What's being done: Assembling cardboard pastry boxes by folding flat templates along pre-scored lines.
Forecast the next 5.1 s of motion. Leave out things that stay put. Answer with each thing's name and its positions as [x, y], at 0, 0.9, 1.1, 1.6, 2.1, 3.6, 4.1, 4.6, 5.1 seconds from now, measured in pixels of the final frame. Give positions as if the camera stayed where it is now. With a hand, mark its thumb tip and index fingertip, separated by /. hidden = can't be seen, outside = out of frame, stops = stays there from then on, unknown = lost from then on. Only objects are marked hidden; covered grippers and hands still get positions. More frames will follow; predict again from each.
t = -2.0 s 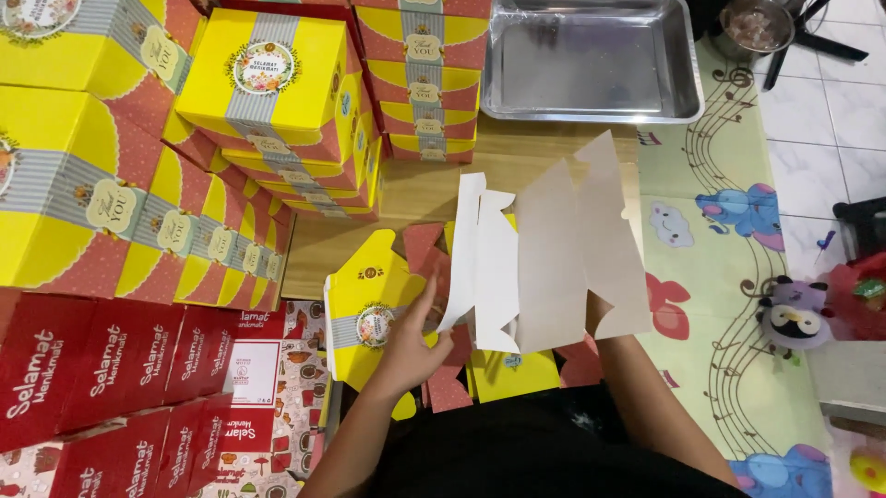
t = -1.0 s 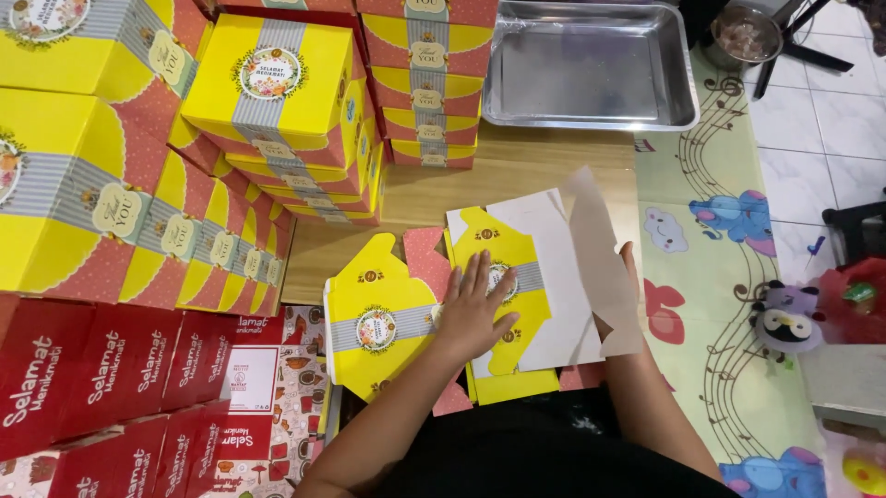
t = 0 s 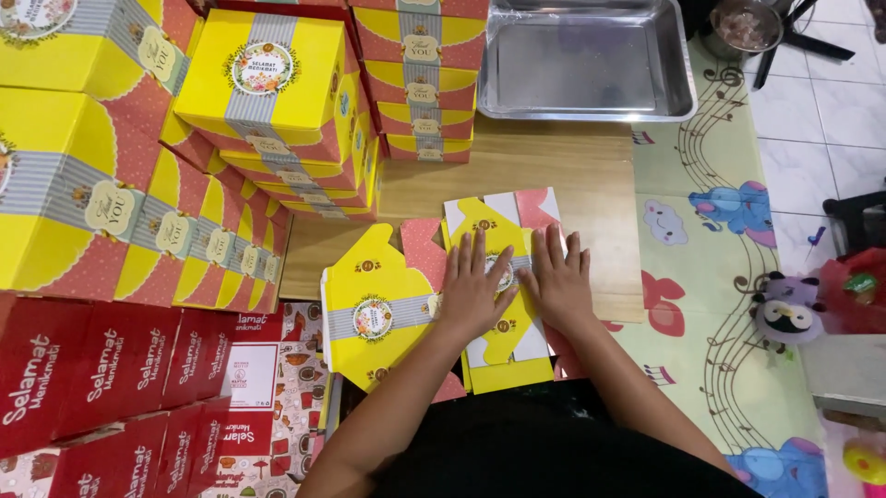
yellow and pink pastry box: [505, 277] [520, 272] [512, 269] [491, 260] [475, 266] [484, 254] stops
left hand: [513, 284]/[509, 248] [471, 305]/[428, 256] [498, 330]/[461, 261] [433, 293]/[413, 288] [446, 312]/[448, 289] [449, 315]/[455, 298] [448, 276]/[455, 243] [450, 286]/[449, 269] [502, 335]/[451, 268]
right hand: [522, 267]/[536, 233] [597, 256]/[597, 229] [586, 256]/[587, 228] [565, 245]/[565, 212] [512, 247]/[505, 221] [579, 282]/[586, 262] [562, 276]/[571, 264] [561, 286]/[562, 279] [527, 344]/[553, 280]

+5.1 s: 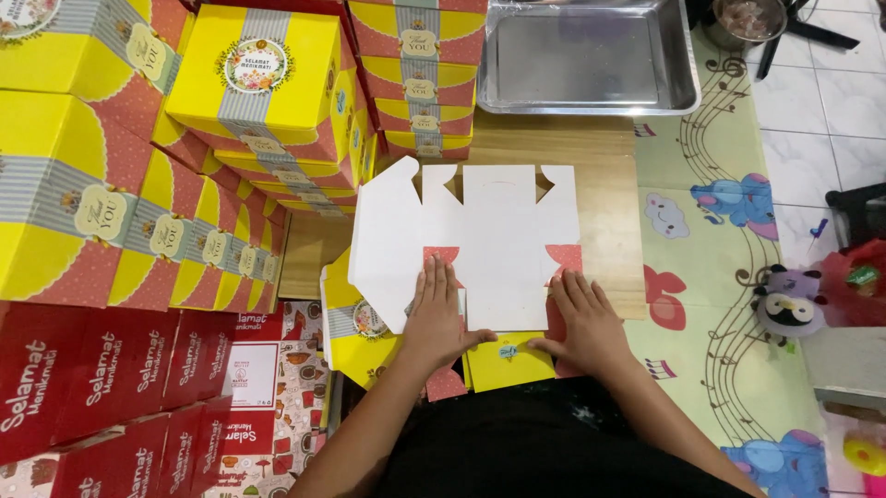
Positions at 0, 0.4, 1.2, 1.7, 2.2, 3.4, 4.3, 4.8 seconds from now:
left hand: [503, 334]/[451, 267] [506, 344]/[453, 264] [486, 263]/[466, 228] [503, 227]/[481, 187] [503, 234]/[491, 220] [522, 245]/[504, 210] [490, 222]/[483, 197] [485, 202]/[460, 192]
right hand: [529, 342]/[554, 278] [527, 312]/[550, 277] [527, 272]/[529, 238] [526, 274]/[529, 239] [526, 273]/[534, 237] [602, 209]/[577, 206] [509, 233]/[521, 207] [510, 234]/[520, 206]

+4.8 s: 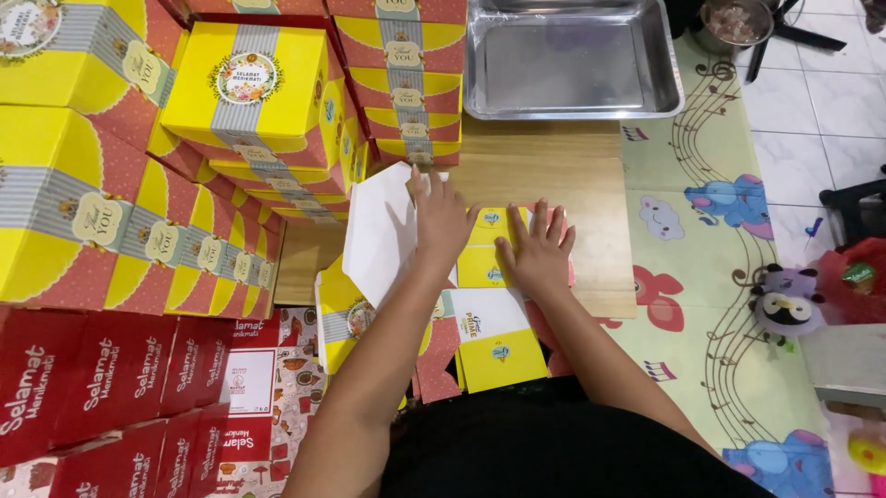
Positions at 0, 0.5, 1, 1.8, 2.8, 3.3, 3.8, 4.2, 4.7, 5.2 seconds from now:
left hand: [477, 205]/[452, 196] [475, 225]/[459, 196] [483, 235]/[449, 218] [489, 262]/[458, 219] [491, 272]/[500, 273] [417, 294]/[438, 264] [478, 279]/[477, 276] [474, 281]/[471, 276] [482, 285]/[482, 274] [494, 289]/[509, 277]
right hand: [502, 236]/[512, 208] [501, 236]/[511, 208] [503, 235]/[513, 208] [540, 252]/[570, 210] [510, 274]/[511, 275] [512, 275]/[506, 275] [504, 276]/[504, 279] [506, 278]/[502, 279] [515, 283]/[507, 275] [524, 282]/[520, 271]

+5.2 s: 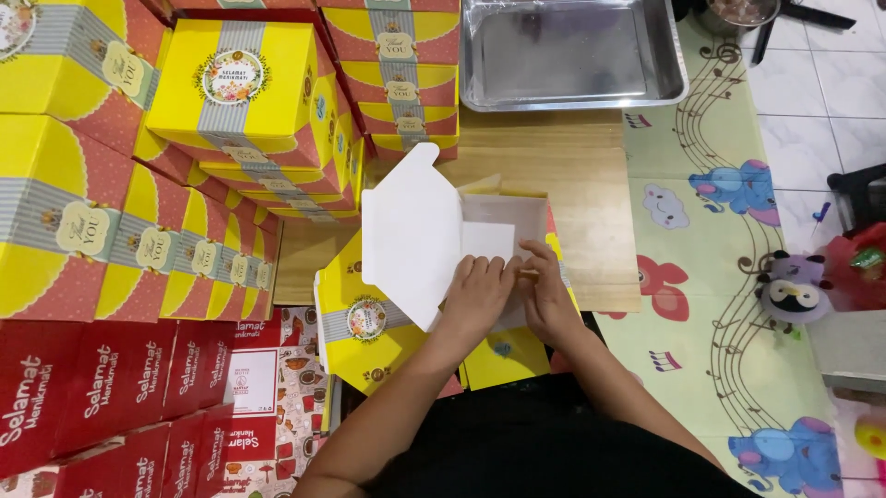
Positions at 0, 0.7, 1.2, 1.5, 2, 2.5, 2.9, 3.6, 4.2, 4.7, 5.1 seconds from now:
yellow and pink pastry box: [468, 241] [506, 272] [466, 240] [466, 230] [459, 227] [455, 228] [456, 236] [466, 253] [459, 238] [458, 238] [466, 249]
left hand: [492, 284]/[508, 271] [436, 262]/[458, 245] [454, 293]/[455, 283] [432, 286]/[443, 282] [426, 281]/[431, 277] [435, 279]/[440, 276] [447, 282]/[440, 260] [442, 299]/[450, 295] [454, 286]/[467, 278] [467, 288]/[477, 281] [455, 317]/[474, 308]
right hand: [523, 276]/[518, 266] [570, 297]/[528, 288] [481, 277]/[481, 269] [497, 270]/[496, 270] [467, 270]/[459, 269] [465, 281]/[452, 273] [472, 282]/[466, 287] [456, 354]/[450, 326] [520, 278]/[524, 280] [501, 285]/[485, 265] [513, 280]/[508, 270]

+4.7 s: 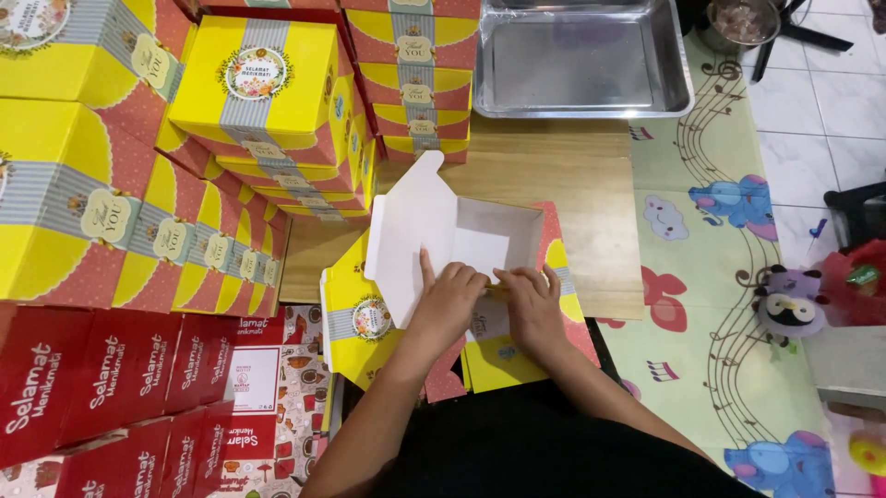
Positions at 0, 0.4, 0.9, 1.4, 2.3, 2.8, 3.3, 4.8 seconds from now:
yellow and pink pastry box: [468, 243] [476, 254] [486, 268] [466, 226] [468, 241] stops
left hand: [475, 293]/[485, 286] [463, 321]/[482, 313] [388, 252]/[345, 233] [397, 207]/[397, 189] [433, 252]/[418, 213] [444, 265]/[422, 220] [439, 261]/[428, 222] [428, 283]/[435, 269]
right hand: [509, 291]/[494, 270] [522, 286]/[517, 277] [573, 225]/[574, 208] [542, 192]/[541, 170] [509, 260]/[510, 215] [510, 272]/[512, 223] [509, 259]/[509, 223] [523, 270]/[518, 260]

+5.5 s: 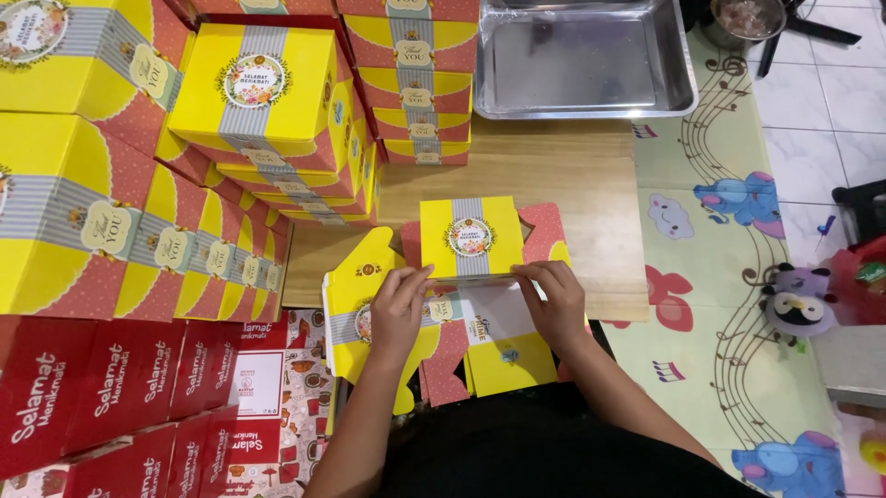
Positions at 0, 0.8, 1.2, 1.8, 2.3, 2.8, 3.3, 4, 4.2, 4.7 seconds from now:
yellow and pink pastry box: [471, 242] [468, 242] [462, 233] [225, 31] [221, 62] [220, 52] [214, 62] stops
left hand: [427, 282]/[432, 267] [426, 284]/[431, 273] [421, 285]/[419, 274] [183, 83]/[122, 36] [319, 143]/[229, 117] [313, 137]/[228, 111] [377, 349]/[325, 323] [357, 378]/[315, 350] [372, 393]/[326, 363] [374, 374]/[331, 348]
right hand: [521, 272]/[515, 266] [516, 277]/[514, 273] [507, 277]/[503, 273] [328, 113]/[310, 40] [335, 160]/[314, 97] [333, 156]/[311, 92] [561, 283]/[580, 245] [583, 337]/[598, 300] [585, 357]/[595, 335] [574, 339]/[574, 289]

